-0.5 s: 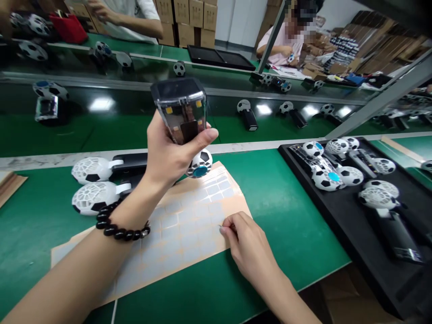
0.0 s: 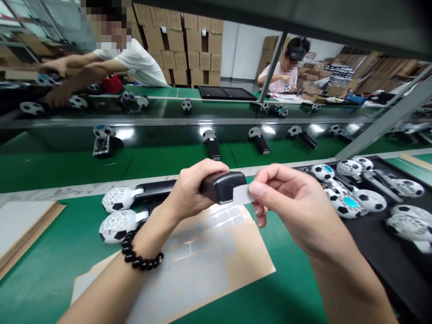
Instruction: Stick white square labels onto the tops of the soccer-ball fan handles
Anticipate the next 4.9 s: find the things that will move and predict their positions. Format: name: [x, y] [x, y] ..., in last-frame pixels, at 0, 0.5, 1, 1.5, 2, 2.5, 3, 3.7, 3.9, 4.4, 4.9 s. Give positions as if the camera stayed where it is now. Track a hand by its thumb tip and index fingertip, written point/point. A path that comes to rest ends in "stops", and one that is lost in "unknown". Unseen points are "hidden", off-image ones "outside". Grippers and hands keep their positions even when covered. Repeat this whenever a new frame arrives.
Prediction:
soccer-ball fan with black handle: [217, 186] [207, 182] [209, 182] [210, 181] hidden [222, 143] [241, 142] stops
soccer-ball fan with black handle: [103, 140] [103, 140] [103, 140] [103, 140] [103, 140] [103, 140] [170, 134] [182, 164] [201, 173] [201, 183] [201, 182]
white square label: [242, 194] [226, 186] [227, 186] [227, 184] [225, 179] [226, 148] [244, 156] [244, 156] [244, 156] hidden hidden
white square label: hidden hidden hidden hidden hidden hidden hidden [228, 258] [246, 220] [215, 182] [215, 181]
left hand: [228, 188]/[228, 176] [221, 186]/[224, 176] [223, 185]/[225, 175] [222, 185]/[224, 176] [225, 192]/[222, 175] [193, 142]/[188, 136] [169, 125]/[149, 109] [191, 134]/[183, 127] [233, 183]/[218, 160] [238, 191]/[227, 169] [240, 193]/[228, 169]
right hand: [242, 192]/[256, 196] [232, 182]/[241, 189] [230, 180]/[242, 186] [232, 180]/[239, 186] [225, 169]/[224, 179] [219, 158]/[221, 149] [240, 239]/[237, 241] [236, 250]/[240, 259] [248, 216]/[254, 229] [214, 176]/[229, 182] [215, 176]/[228, 181]

